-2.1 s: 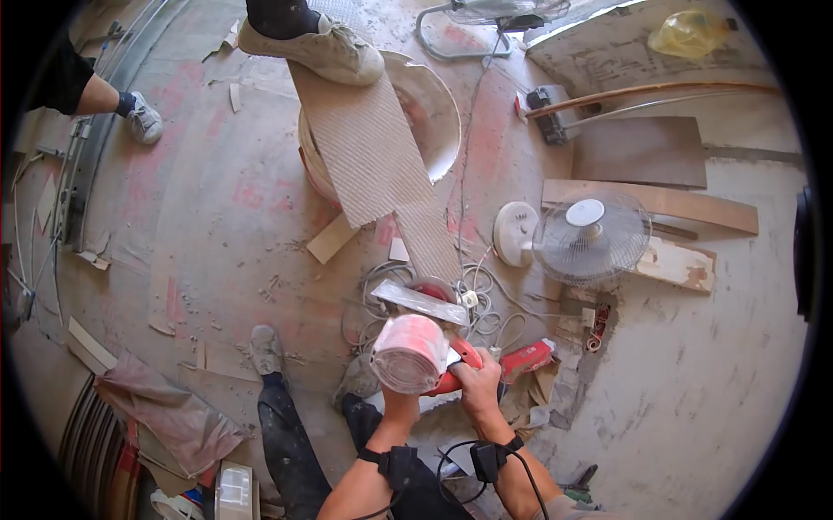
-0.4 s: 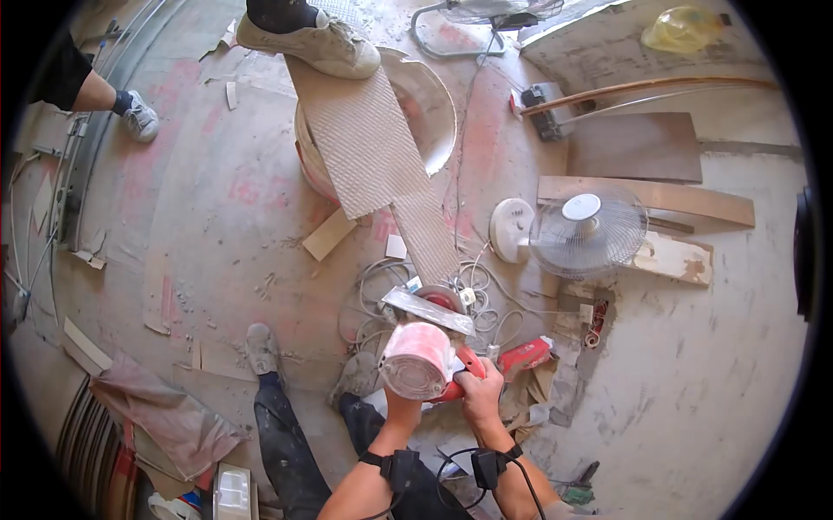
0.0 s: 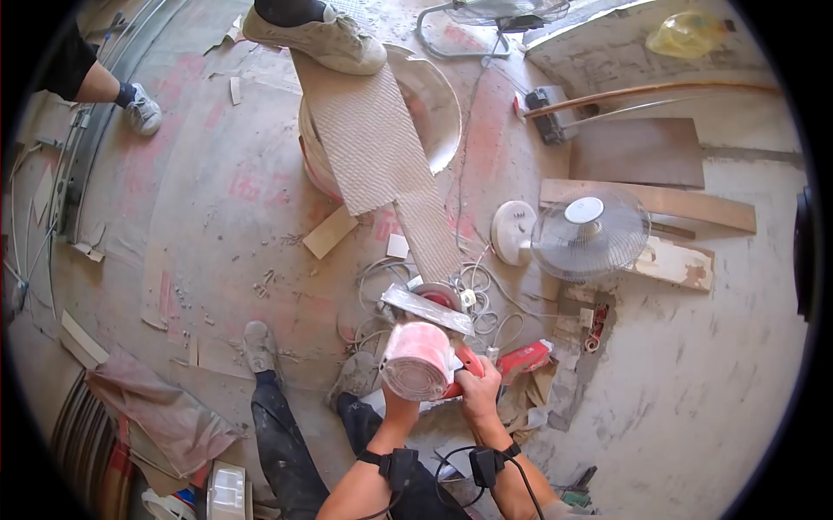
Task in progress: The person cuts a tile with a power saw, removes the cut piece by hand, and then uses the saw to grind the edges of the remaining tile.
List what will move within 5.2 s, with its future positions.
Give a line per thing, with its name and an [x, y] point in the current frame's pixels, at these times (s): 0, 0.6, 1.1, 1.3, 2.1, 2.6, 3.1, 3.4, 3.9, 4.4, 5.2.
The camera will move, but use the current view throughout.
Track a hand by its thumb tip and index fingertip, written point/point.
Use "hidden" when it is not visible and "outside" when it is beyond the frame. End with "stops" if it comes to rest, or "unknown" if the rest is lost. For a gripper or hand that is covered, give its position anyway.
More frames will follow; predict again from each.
red handheld power saw: [427, 348] [428, 351] [423, 334] [426, 335] [347, 325] [355, 285] [358, 267] [360, 270] [335, 283] [344, 276] [311, 287]
left hand: [424, 371]/[418, 359] [430, 373]/[423, 361] [425, 357]/[417, 345] [424, 359]/[419, 347] [340, 348]/[331, 333] [363, 296]/[353, 278] [346, 274]/[329, 250] [351, 267]/[337, 249] [317, 284]/[306, 265] [327, 282]/[313, 258] [283, 289]/[275, 269]
right hand: [459, 371]/[460, 362] [460, 372]/[464, 365] [459, 355]/[461, 348] [461, 360]/[462, 351] [366, 358]/[361, 350] [343, 335]/[343, 332] [365, 330]/[354, 333] [365, 329]/[355, 332] [348, 344]/[340, 346] [362, 343]/[353, 345] [333, 350]/[331, 351]

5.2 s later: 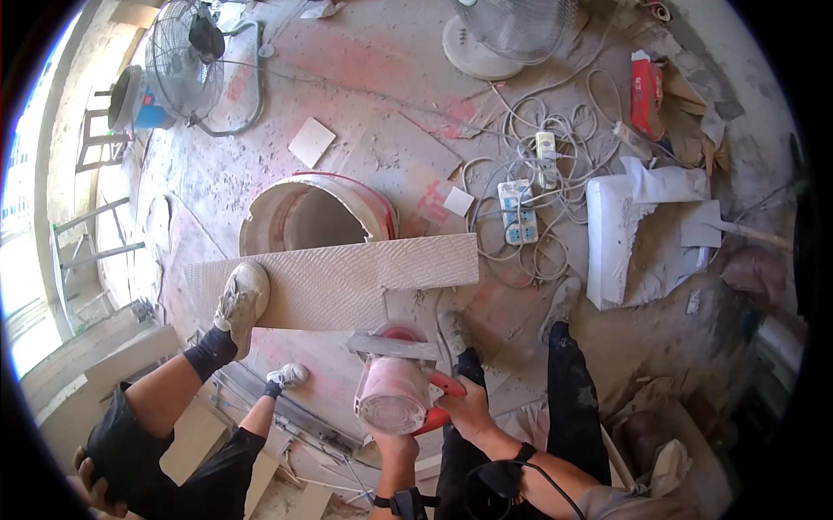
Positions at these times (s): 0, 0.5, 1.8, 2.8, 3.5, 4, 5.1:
red handheld power saw: [397, 382] [393, 374] [405, 390] [386, 369] [380, 352] [385, 361] [378, 357]
left hand: [388, 401]/[381, 391] [383, 393]/[375, 382] [394, 407]/[389, 393] [385, 388]/[373, 379] [378, 375]/[367, 365] [378, 383]/[370, 372] [368, 376]/[367, 366]
right hand: [439, 398]/[442, 396] [436, 391]/[441, 389] [449, 405]/[452, 401] [435, 386]/[439, 384] [424, 377]/[427, 376] [425, 386]/[429, 384] [419, 385]/[422, 385]

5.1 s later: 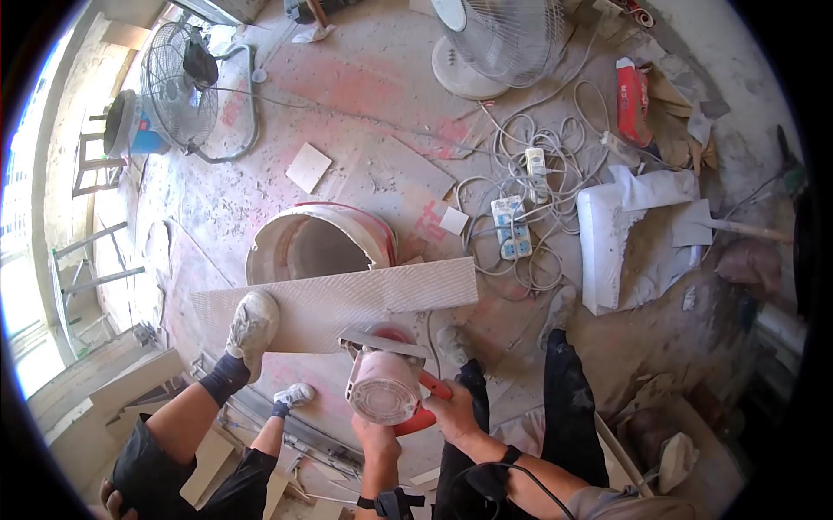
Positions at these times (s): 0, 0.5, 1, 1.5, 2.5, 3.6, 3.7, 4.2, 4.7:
red handheld power saw: [388, 376] [395, 376] [392, 378] [406, 395] [403, 406] [409, 407] [410, 409] [409, 404] [406, 399]
left hand: [381, 395]/[378, 385] [385, 396]/[382, 386] [384, 395]/[379, 384] [401, 410]/[391, 402] [402, 423]/[393, 414] [433, 432]/[419, 418] [433, 436]/[427, 421] [434, 431]/[424, 415] [410, 421]/[399, 409]
right hand: [428, 399]/[430, 399] [431, 397]/[436, 397] [432, 398]/[434, 396] [445, 410]/[449, 408] [447, 414]/[450, 411] [453, 411]/[459, 407] [454, 413]/[459, 409] [454, 407]/[457, 403] [450, 403]/[455, 399]

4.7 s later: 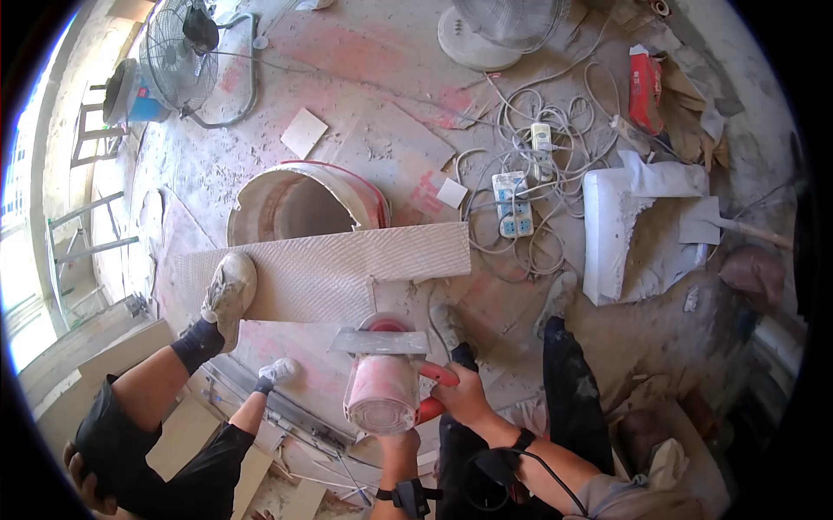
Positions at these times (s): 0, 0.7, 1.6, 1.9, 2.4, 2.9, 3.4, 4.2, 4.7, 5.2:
red handheld power saw: [387, 378] [387, 369] [379, 355] [384, 374] [370, 351] [369, 354] [370, 345] [380, 363] [378, 354] [380, 362]
left hand: [390, 403]/[380, 390] [378, 389]/[371, 376] [375, 373]/[367, 366] [386, 389]/[377, 379] [363, 372]/[359, 360] [361, 371]/[360, 363] [360, 367]/[359, 357] [375, 381]/[367, 373] stops
right hand: [435, 386]/[440, 382] [433, 381]/[437, 378] [427, 372]/[429, 371] [436, 388]/[438, 385] [417, 374]/[421, 374] [415, 377]/[417, 377] [414, 372]/[415, 373] [426, 385]/[426, 382] [425, 375]/[426, 373] [430, 384]/[431, 380]

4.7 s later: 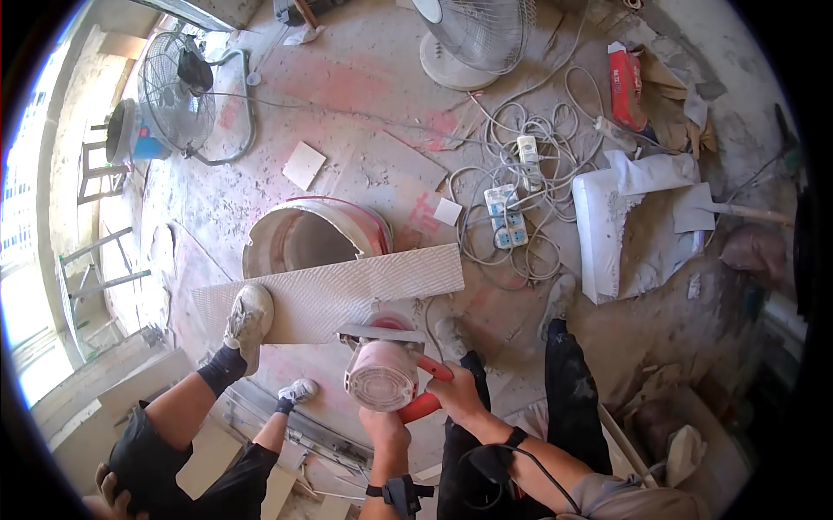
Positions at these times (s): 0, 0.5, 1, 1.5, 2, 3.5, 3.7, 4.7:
red handheld power saw: [388, 367] [390, 374] [395, 387] [398, 390] [398, 385] [412, 390] [407, 389] [404, 384]
left hand: [391, 386]/[381, 379] [390, 390]/[382, 381] [399, 403]/[387, 397] [390, 407]/[384, 396] [397, 403]/[391, 393] [441, 415]/[435, 401] [439, 415]/[434, 401] [428, 404]/[408, 391]
right hand: [431, 382]/[432, 381] [436, 391]/[437, 387] [440, 400]/[442, 398] [442, 401]/[446, 400] [443, 393]/[449, 391] [454, 391]/[460, 385] [451, 388]/[456, 382] [447, 386]/[450, 379]

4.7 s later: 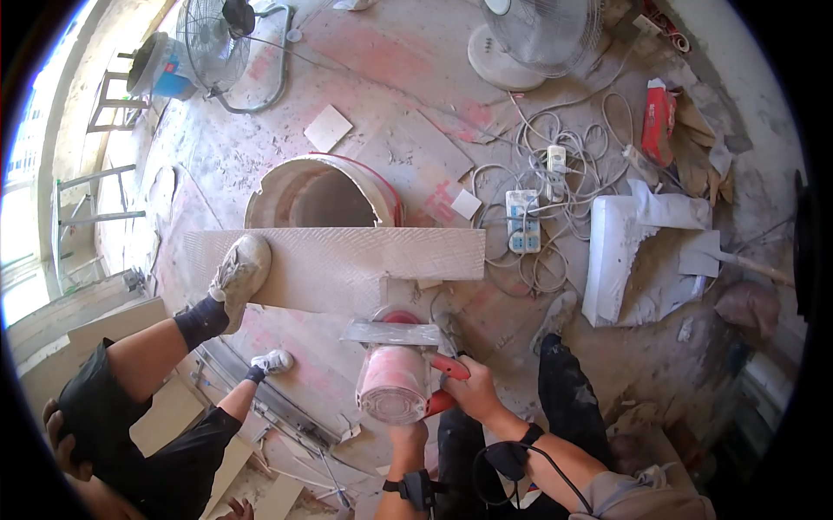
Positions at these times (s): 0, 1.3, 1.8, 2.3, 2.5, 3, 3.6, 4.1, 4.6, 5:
red handheld power saw: [398, 370] [393, 345] [396, 375] [487, 341] [601, 305] [644, 298] [633, 294] [638, 284] [640, 291] [627, 288]
long notched beige tile: [331, 268] [331, 268] [331, 268] [331, 268] [331, 268] [331, 268] [316, 263] [307, 287] [281, 241] [289, 210]
left hand: [420, 396]/[400, 379] [392, 370]/[383, 361] [403, 398]/[393, 390] [466, 388]/[444, 390] [570, 361]/[543, 351] [576, 296]/[547, 280] [329, 291]/[339, 304] [297, 322]/[298, 329] [323, 316]/[299, 296] [366, 289]/[323, 268]
right hand: [445, 380]/[449, 373] [433, 365]/[433, 360] [440, 395]/[438, 387] [522, 396]/[543, 375] [525, 427]/[547, 386] [677, 295]/[666, 278] [684, 288]/[679, 309] [699, 283]/[687, 300] [700, 298]/[686, 307] [689, 293]/[675, 303]

